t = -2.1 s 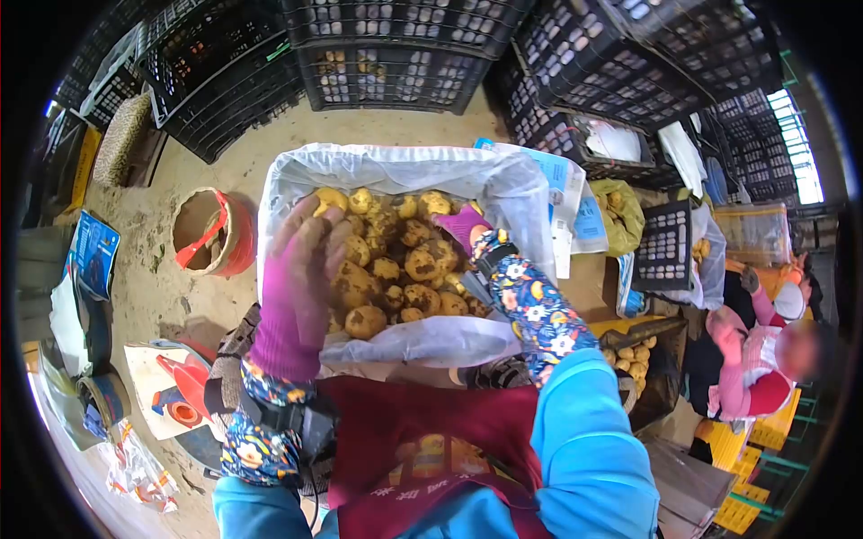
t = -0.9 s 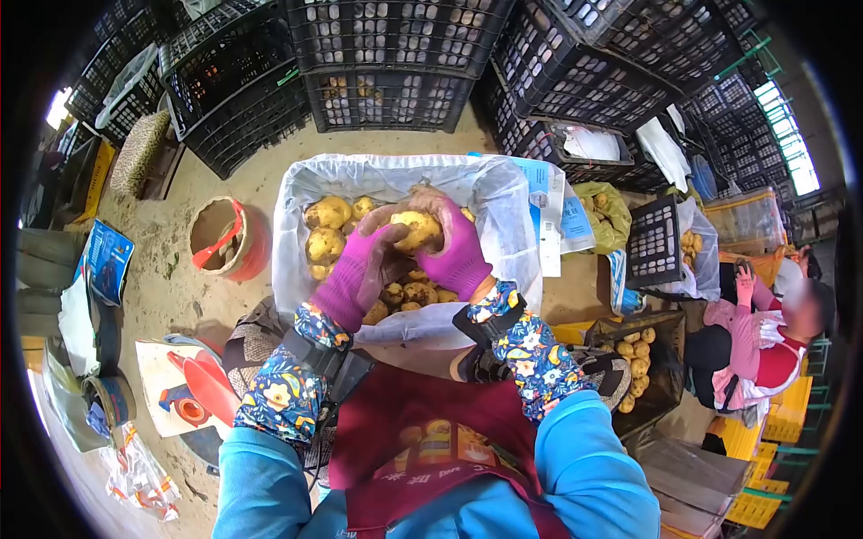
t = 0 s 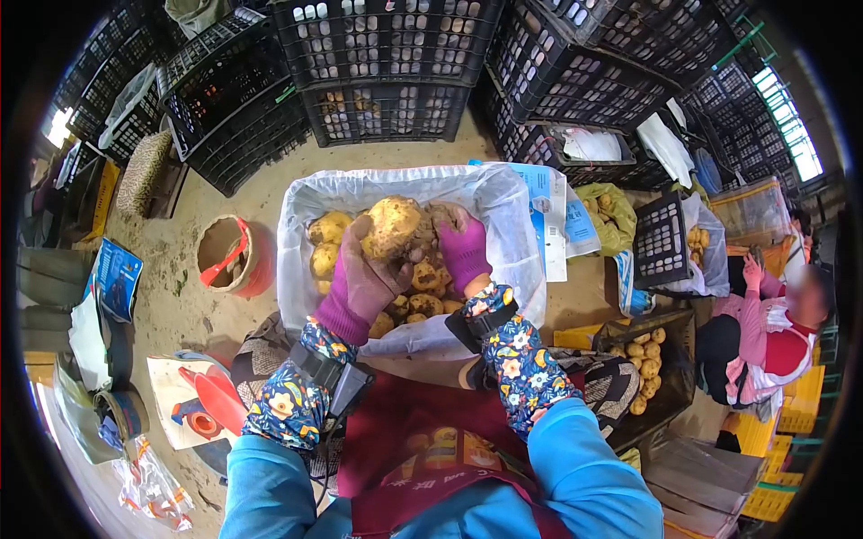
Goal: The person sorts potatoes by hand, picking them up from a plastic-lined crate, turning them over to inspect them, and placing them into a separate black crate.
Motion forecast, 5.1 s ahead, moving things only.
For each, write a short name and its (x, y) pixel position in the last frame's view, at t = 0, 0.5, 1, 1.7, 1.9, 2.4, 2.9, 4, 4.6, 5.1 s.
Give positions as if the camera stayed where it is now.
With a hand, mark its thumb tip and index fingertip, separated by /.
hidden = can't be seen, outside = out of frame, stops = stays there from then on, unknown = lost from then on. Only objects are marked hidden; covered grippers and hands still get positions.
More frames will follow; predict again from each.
round yellow potato with mud patches: (392, 226) (415, 231) (412, 231) (398, 234) (419, 244) (403, 247) (414, 249) (454, 230) (437, 248) (668, 307)
left hand: (362, 218)/(400, 217) (380, 224)/(407, 227) (394, 232)/(410, 217) (362, 216)/(409, 219) (373, 211)/(429, 225) (379, 219)/(419, 235) (398, 230)/(404, 224) (406, 240)/(396, 216) (432, 268)/(423, 216) (385, 225)/(390, 220)
right hand: (433, 216)/(438, 201) (403, 245)/(425, 204) (439, 212)/(449, 198) (450, 205)/(442, 203) (437, 236)/(425, 200) (440, 223)/(435, 213) (441, 253)/(452, 226) (481, 224)/(438, 221) (464, 239)/(424, 233) (677, 315)/(672, 301)

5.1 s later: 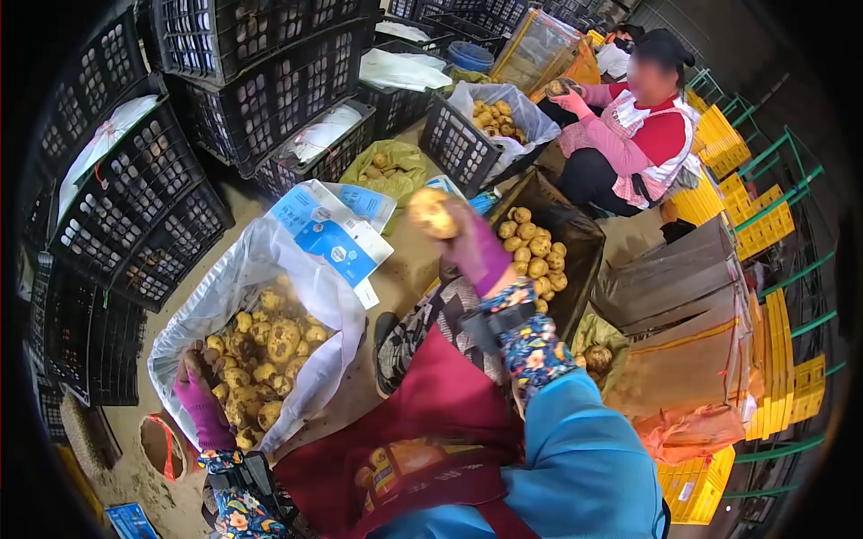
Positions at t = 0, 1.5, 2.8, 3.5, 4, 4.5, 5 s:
mud-caked yellow potato: hidden (202, 343) (205, 349) (216, 351) (343, 260) hidden hidden
left hand: (189, 354)/(195, 344) (208, 365)/(189, 349) (204, 364)/(191, 340) (205, 365)/(196, 347) (202, 362)/(201, 356) (160, 379)/(160, 364) (152, 375)/(154, 364)
right hand: (445, 212)/(437, 204) (205, 352)/(197, 327) (217, 344)/(205, 322) (216, 331)/(208, 327) (353, 267)/(334, 243) (336, 252)/(321, 217) (232, 355)/(224, 330)

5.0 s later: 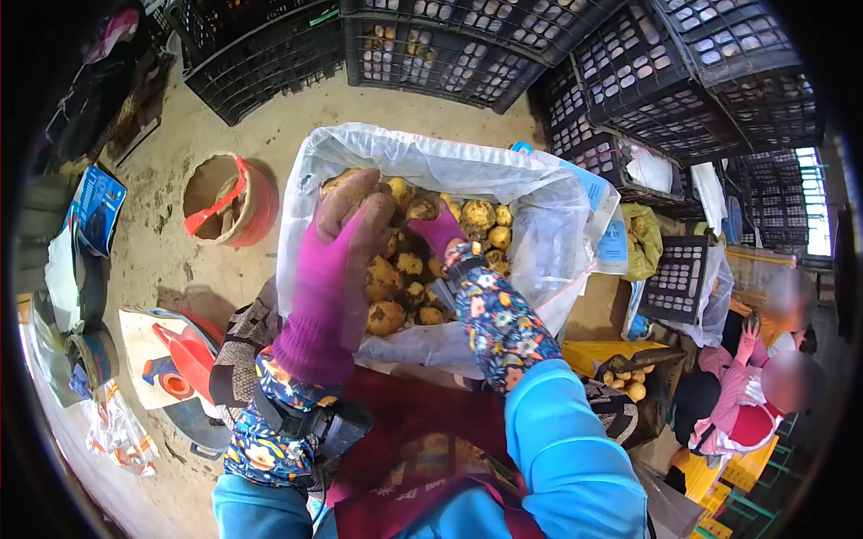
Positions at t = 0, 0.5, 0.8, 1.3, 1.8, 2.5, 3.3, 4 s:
oval mud-speckled potato: (422, 210) (479, 284) (484, 279) (478, 270) (483, 284) (483, 285) (476, 298) (523, 304)
left hand: (372, 202)/(374, 180) (466, 283)/(480, 247) (472, 303)/(490, 245) (450, 277)/(486, 250) (470, 308)/(493, 254) (474, 294)/(485, 258) (471, 311)/(487, 264) (471, 298)/(478, 263)
right hand: (406, 223)/(422, 193) (488, 288)/(508, 245) (522, 269)/(534, 227) (505, 289)/(522, 244) (505, 299)/(534, 249) (477, 316)/(512, 255) (470, 326)/(509, 275) (569, 307)/(535, 267)

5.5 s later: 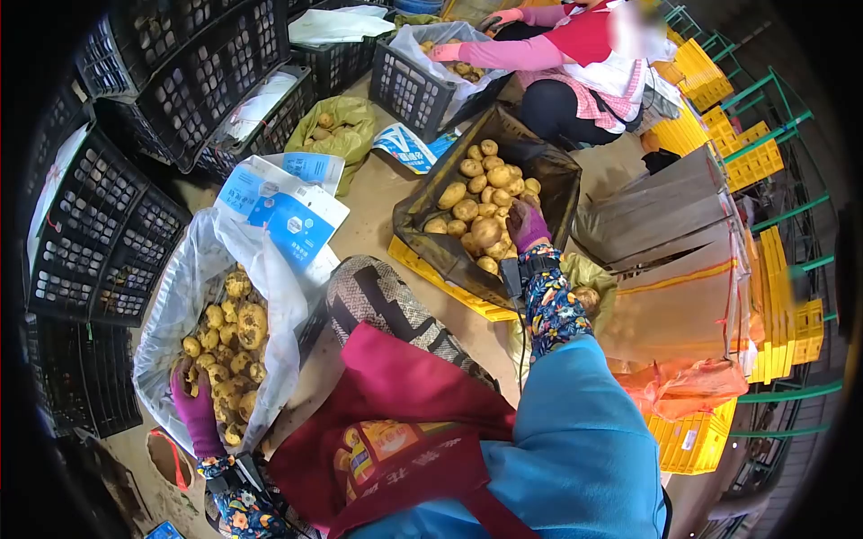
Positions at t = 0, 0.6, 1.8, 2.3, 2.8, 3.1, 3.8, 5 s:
large oblong potato: (251, 325) (251, 325) (197, 335) (198, 327) (379, 136) (502, 225) hidden hidden
left hand: (201, 375)/(187, 360) (160, 381)/(145, 367) (145, 400)/(147, 370) (148, 407)/(136, 368) (151, 402)/(147, 382) (143, 408)/(144, 386) (134, 399)/(143, 386) (154, 395)/(146, 369)
right hand: (507, 210)/(508, 197) (173, 302)/(170, 296) (151, 368)/(138, 334) (175, 388)/(143, 336) (337, 158)/(333, 127) (494, 205)/(496, 204) (273, 307)/(266, 292) (144, 350)/(143, 329)

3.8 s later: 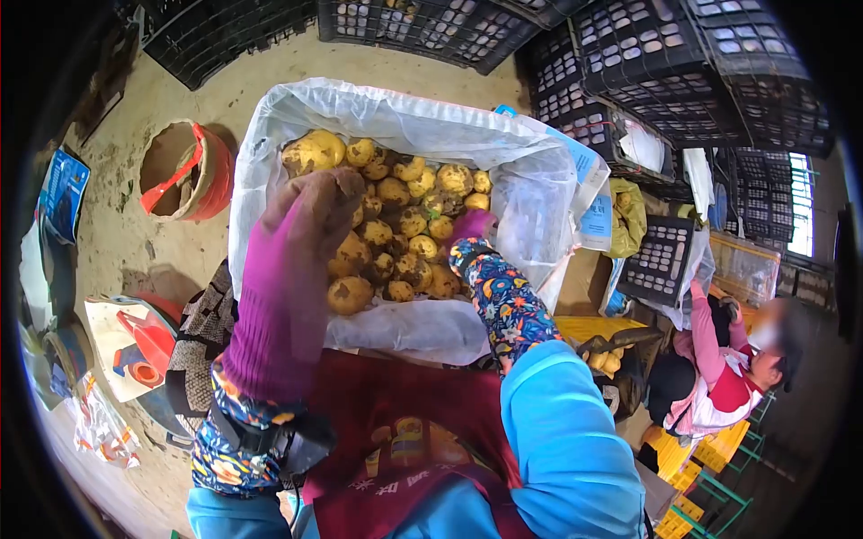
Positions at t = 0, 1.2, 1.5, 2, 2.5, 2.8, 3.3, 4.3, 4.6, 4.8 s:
knobbly yellow potato: hidden (466, 300) (492, 285) (628, 386) hidden hidden hidden hidden hidden hidden
large oval yellow potato: hidden hidden hidden hidden hidden hidden hidden (461, 245) (489, 268) (505, 286)
left hand: (318, 181)/(347, 178) (447, 320)/(472, 256) (458, 320)/(470, 235) (351, 242)/(371, 189) (326, 189)/(349, 161) (308, 192)/(333, 167) (332, 201)/(356, 176) (436, 280)/(436, 206) (455, 314)/(448, 188) (466, 312)/(476, 201)
right hand: (454, 241)/(462, 222) (535, 271)/(537, 219) (498, 333)/(511, 238) (628, 389)/(641, 373) (433, 260)/(435, 247) (417, 255)/(421, 255) (412, 265)/(408, 264) (472, 305)/(509, 201) (559, 291)/(541, 222) (515, 338)/(531, 223)

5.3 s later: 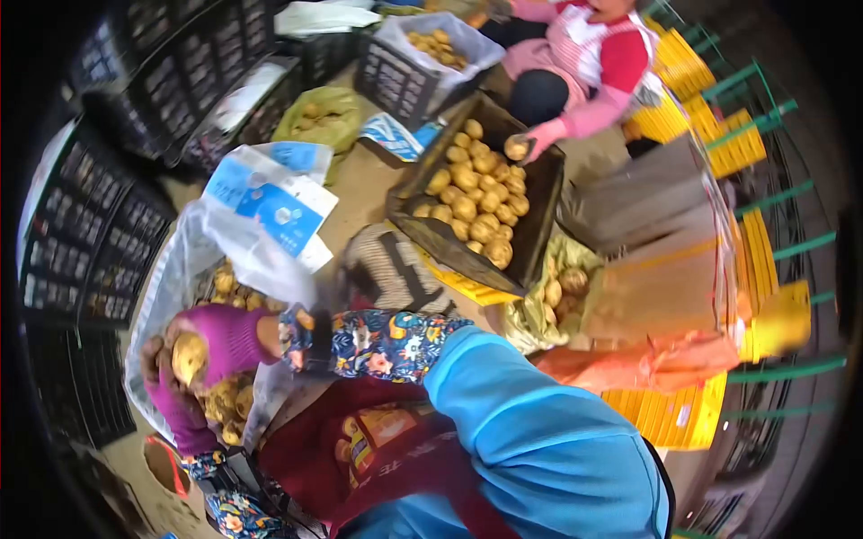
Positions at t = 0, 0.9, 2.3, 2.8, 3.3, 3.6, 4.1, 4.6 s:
potato with a black patch: hidden hidden (165, 407) (160, 412) (165, 408) (174, 400) (165, 417) (150, 423)
yellow potato with brown smudges: (222, 283) (222, 283) (211, 297) (136, 393) (137, 390) (145, 386) (138, 399) (121, 412)
small smooth yellow potato: hidden hidden hidden hidden (201, 308) (162, 355) (448, 174) hidden
left hand: (168, 362)/(162, 345) (150, 391)/(146, 384) (144, 396)/(145, 386) (137, 400)/(137, 382) (158, 398)/(141, 387) (181, 395)/(138, 389) (135, 416)/(139, 385) (146, 412)/(122, 408)
right hand: (203, 392)/(174, 341) (284, 150)/(277, 142) (216, 311)/(213, 308) (210, 321)/(205, 305) (194, 294)/(198, 313) (166, 354)/(151, 345) (419, 156)/(419, 149) (232, 295)/(232, 287)

